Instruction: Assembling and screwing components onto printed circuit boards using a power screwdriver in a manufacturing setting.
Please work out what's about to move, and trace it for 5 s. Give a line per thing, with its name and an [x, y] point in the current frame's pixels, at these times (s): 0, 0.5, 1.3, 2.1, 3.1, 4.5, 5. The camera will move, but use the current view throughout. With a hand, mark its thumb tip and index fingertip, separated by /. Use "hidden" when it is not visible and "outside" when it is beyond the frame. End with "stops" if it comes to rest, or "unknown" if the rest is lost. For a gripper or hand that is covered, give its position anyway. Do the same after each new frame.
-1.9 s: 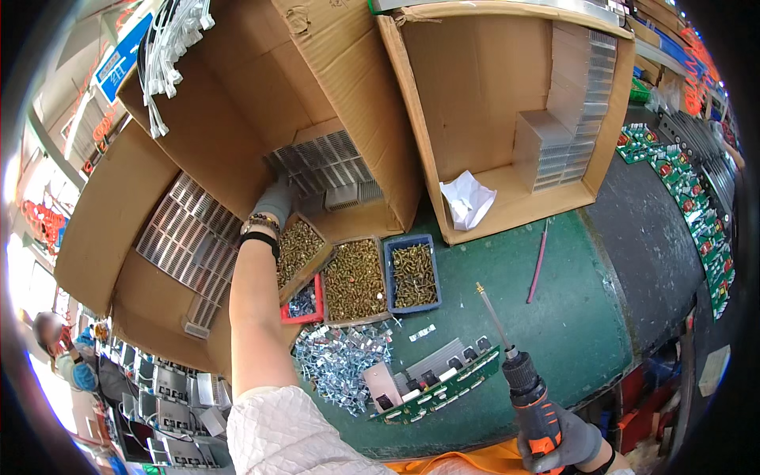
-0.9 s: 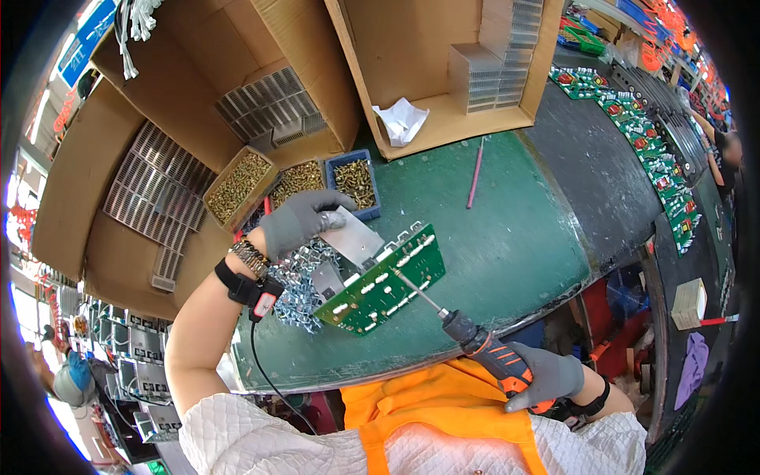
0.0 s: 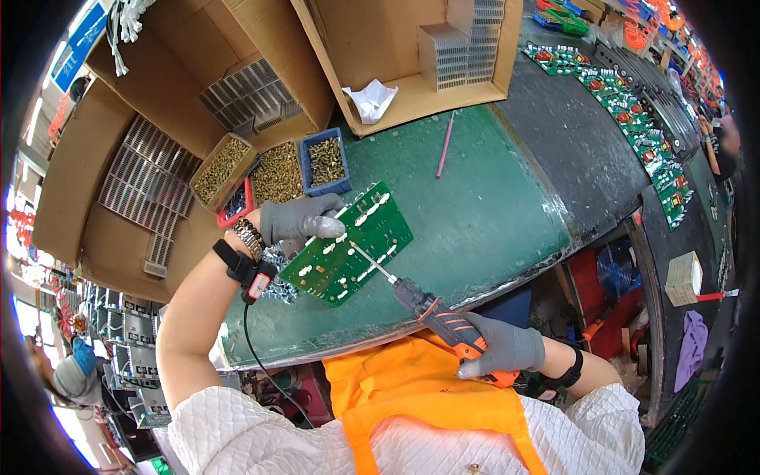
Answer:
right hand: [457, 375]/[445, 326] [457, 375]/[445, 323] [460, 380]/[451, 333] [460, 377]/[449, 330] [460, 377]/[451, 327] [457, 381]/[464, 358] [464, 389]/[465, 369]

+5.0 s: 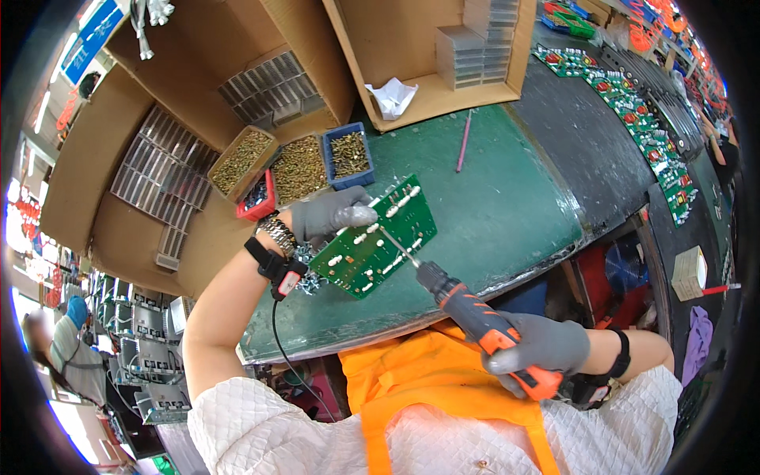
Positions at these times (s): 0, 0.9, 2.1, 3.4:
orange and grey power screwdriver: [480, 319] [489, 328] [462, 345] [456, 333]
left hand: [373, 213]/[371, 206] [302, 173]/[299, 168] [329, 281]/[316, 257] [359, 241]/[346, 224]
right hand: [493, 370]/[491, 353] [502, 393]/[485, 331] [486, 411]/[466, 349] [464, 386]/[464, 358]

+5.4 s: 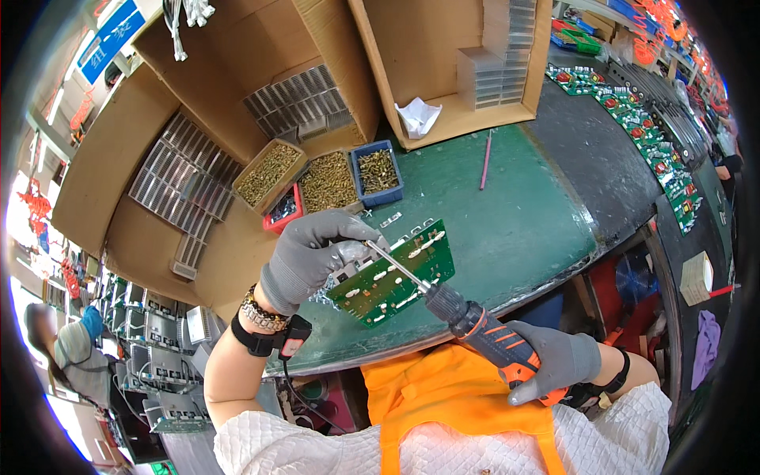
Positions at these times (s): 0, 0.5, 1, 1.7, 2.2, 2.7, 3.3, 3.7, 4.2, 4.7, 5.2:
orange and grey power screwdriver: [493, 340] [500, 347] [515, 325] [513, 312] [523, 325] [515, 342] [508, 340] stops
aluminium heat sink: hidden hidden hidden [182, 299] [269, 200] [396, 227] [389, 229] [388, 232] hidden hidden hidden
left hand: [365, 252]/[369, 236] [372, 270]/[377, 252] [214, 283]/[206, 280] [198, 312]/[171, 295] [297, 221]/[286, 192] [429, 221]/[419, 213] [428, 227]/[420, 223] [430, 226]/[420, 228] [428, 231]/[422, 229] [435, 229]/[426, 230] [427, 235]/[425, 228]
right hand: [508, 405]/[494, 347] [518, 409]/[500, 352] [541, 383]/[514, 331] [536, 369]/[510, 321] [534, 382]/[516, 332] [522, 393]/[513, 352] [511, 386]/[503, 356] [511, 386]/[502, 356] [511, 387]/[504, 354] stops

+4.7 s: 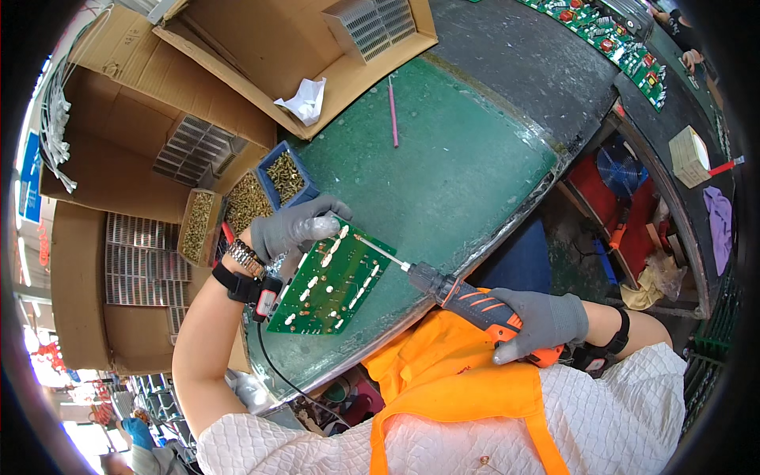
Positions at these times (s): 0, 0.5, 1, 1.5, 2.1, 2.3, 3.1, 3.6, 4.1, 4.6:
orange and grey power screwdriver: [477, 306] [477, 305] [470, 311] [471, 307] [469, 305] [468, 306] [497, 310] [481, 317] [465, 331] [471, 333]
left hand: [338, 228]/[348, 219] [339, 233]/[348, 217] [339, 235]/[346, 217] [342, 226]/[347, 218] [342, 241]/[349, 216] [345, 243]/[349, 217] [260, 214]/[260, 209] [238, 198]/[236, 198] [255, 257]/[281, 259] [264, 267]/[279, 258]
right hand: [495, 364]/[484, 319] [495, 362]/[482, 316] [495, 373]/[480, 339] [484, 375]/[492, 336] [482, 372]/[491, 333] [482, 374]/[490, 338] [518, 377]/[499, 312] [509, 390]/[484, 309] [499, 406]/[468, 328] [507, 405]/[474, 328]

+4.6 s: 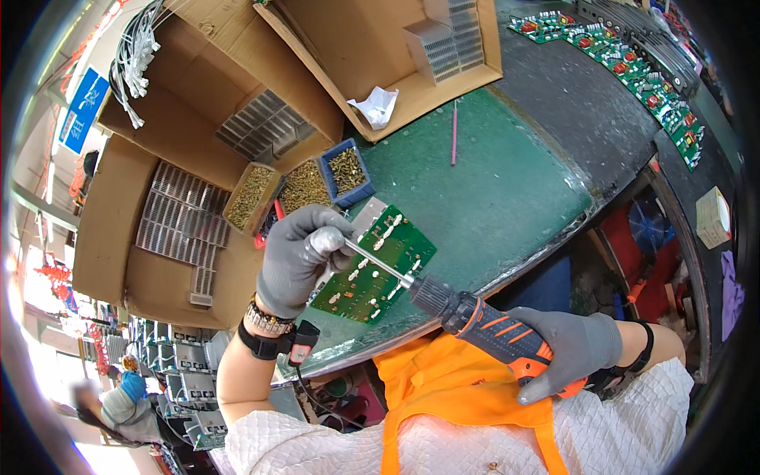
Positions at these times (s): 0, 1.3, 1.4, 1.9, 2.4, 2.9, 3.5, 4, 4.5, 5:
orange and grey power screwdriver: [495, 334] [491, 325] [491, 323] [476, 335] [537, 332] [551, 274] [519, 301] [480, 332] [482, 341] [488, 351]
green circuit board: [375, 267] [375, 268] [375, 267] [373, 264] [378, 268] [432, 223] stops
aluminium heat sink: hidden [337, 255] [337, 255] [367, 245] [400, 234] [433, 223] stops
aluminium heat sink: [368, 217] [369, 216] [369, 216] [369, 215] [370, 219] [463, 209] stops
left hand: [335, 232]/[343, 232] [364, 239]/[362, 203] [366, 239]/[371, 202] [368, 238]/[391, 218] [361, 241]/[363, 249] [436, 229]/[433, 202] [350, 212]/[353, 212] [369, 264]/[372, 247] [376, 275]/[377, 266] [381, 282]/[385, 271]
right hand: [516, 402]/[496, 333] [502, 380]/[499, 331] [500, 376]/[498, 329] [485, 392]/[486, 363] [556, 386]/[528, 334] [584, 298]/[529, 274] [535, 352]/[507, 305] [490, 385]/[482, 326] [489, 393]/[483, 332] [509, 397]/[479, 364]

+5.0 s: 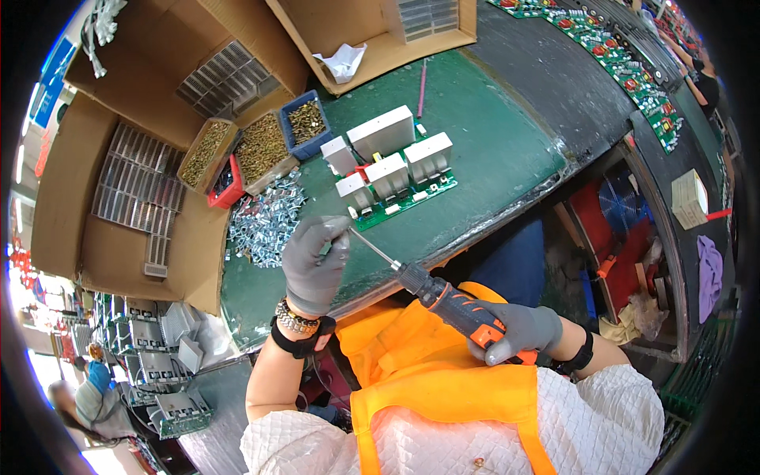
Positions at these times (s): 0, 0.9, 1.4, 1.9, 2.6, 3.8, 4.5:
orange and grey power screwdriver: [461, 312] [465, 291] [467, 288] [461, 287] [454, 295] [478, 284] [452, 301]
left hand: [338, 234]/[343, 220] [378, 199]/[382, 143] [380, 204]/[384, 144] [384, 197]/[381, 145] [382, 195]/[380, 146] [319, 128]/[314, 123] [348, 228]/[360, 222]
right hand: [488, 363]/[451, 329] [472, 332]/[457, 292] [474, 330]/[457, 292] [465, 329]/[454, 295] [454, 336]/[443, 300] [489, 334]/[474, 299] [471, 354]/[453, 300]

